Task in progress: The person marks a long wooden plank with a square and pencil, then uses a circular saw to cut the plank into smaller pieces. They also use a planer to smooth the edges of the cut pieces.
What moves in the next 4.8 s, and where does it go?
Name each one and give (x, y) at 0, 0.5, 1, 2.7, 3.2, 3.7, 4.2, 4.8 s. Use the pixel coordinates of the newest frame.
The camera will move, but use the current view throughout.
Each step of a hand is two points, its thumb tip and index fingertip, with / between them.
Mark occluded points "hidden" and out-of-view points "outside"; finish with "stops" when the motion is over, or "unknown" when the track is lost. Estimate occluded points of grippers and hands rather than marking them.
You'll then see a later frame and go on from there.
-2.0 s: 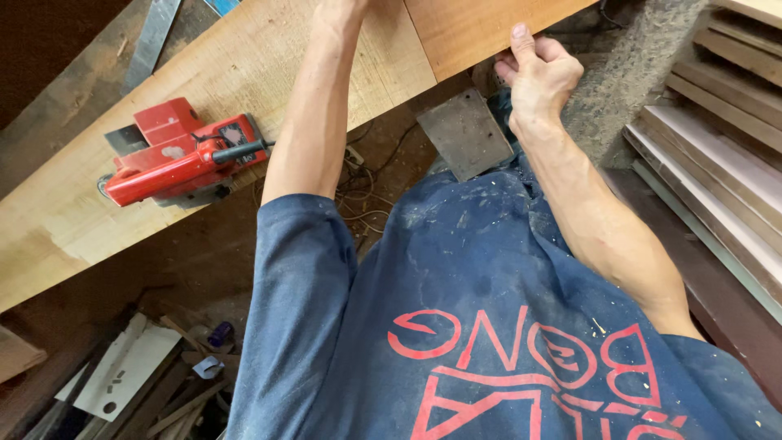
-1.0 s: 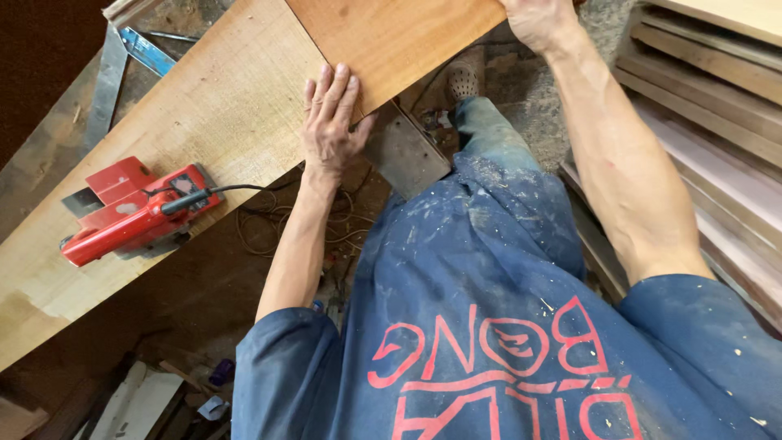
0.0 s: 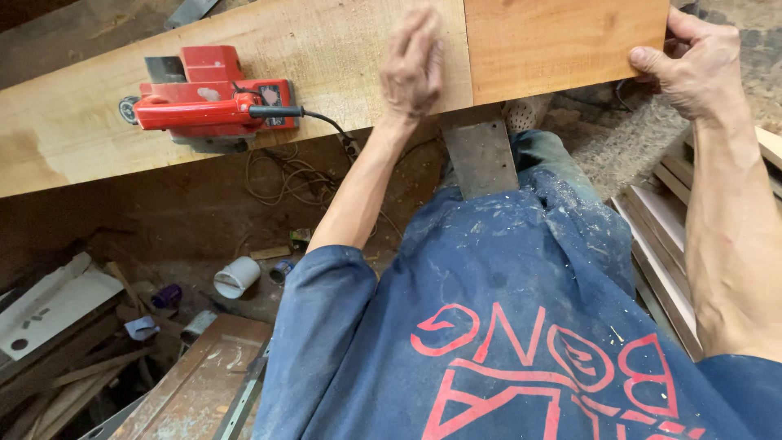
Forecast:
red and grey circular saw: hidden (669, 64) (669, 64) (747, 67) outside outside outside outside
short orange-brown wooden board: (565, 39) (553, 61) (559, 2) stops
left hand: (447, 50)/(439, 27) (445, 48)/(427, 9) (495, 85)/(497, 67) (618, 162)/(610, 159) (708, 129)/(698, 117) (583, 86)/(577, 99) (660, 3)/outside outside/(625, 3)
right hand: (632, 49)/(647, 1) (638, 58)/(653, 45) (680, 56)/(658, 58) (763, 96)/(771, 96) outside (728, 98)/(734, 75) (632, 26)/outside (693, 120)/(664, 127)

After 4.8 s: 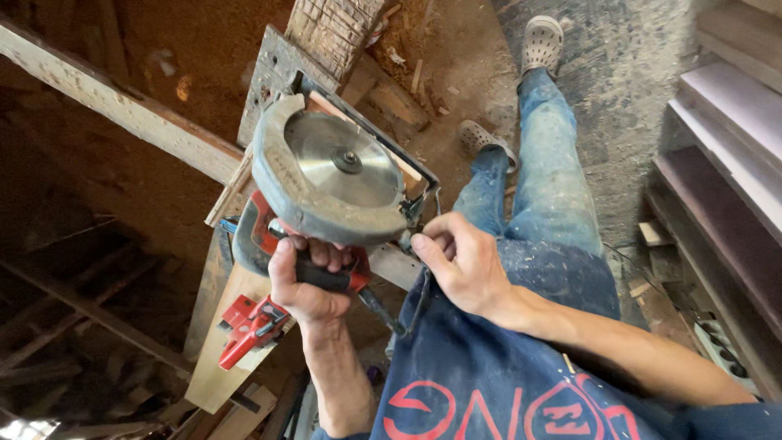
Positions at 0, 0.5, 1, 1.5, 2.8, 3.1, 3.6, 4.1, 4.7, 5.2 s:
red and grey circular saw: (328, 189) (327, 189) (330, 192) (333, 196) (327, 190) (312, 189) (297, 208) (327, 171) (297, 219) (301, 234)
red electric planer: (252, 328) (252, 328) (252, 328) (252, 328) (252, 328) (252, 328) (252, 328) (252, 328) (252, 328) (242, 344)
left hand: (283, 248)/(302, 247) (278, 257)/(300, 258) (289, 262)/(308, 259) (293, 268)/(313, 263) (293, 260)/(307, 257) (298, 249)/(314, 244) (295, 218)/(320, 214) (295, 213)/(341, 194) (271, 218)/(310, 169) (252, 328)/(262, 350)
right hand: (416, 248)/(419, 247) (416, 239)/(403, 265) (404, 248)/(436, 214) (415, 220)/(435, 170) (416, 216)/(427, 162) (407, 231)/(425, 183) (397, 243)/(407, 229) (446, 160)/(440, 183) (315, 275)/(306, 248) (271, 243)/(281, 233)

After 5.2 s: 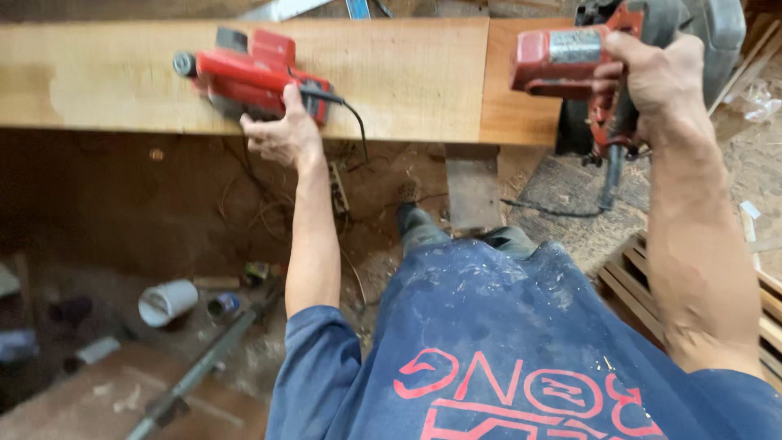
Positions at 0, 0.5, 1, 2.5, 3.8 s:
red and grey circular saw: (635, 67) (603, 112) (512, 220) (521, 221) (474, 203)
red electric planer: (254, 81) (241, 72) (306, 179) stops
left hand: (294, 82)/(245, 114) (258, 74)/(248, 81) (379, 80)/(374, 65) (460, 59)/outside (470, 65)/(518, 46)
right hand: (616, 41)/(612, 48) (591, 124)/(607, 112) (472, 247)/(498, 232) (462, 248)/(497, 227) (407, 251)/(424, 204)

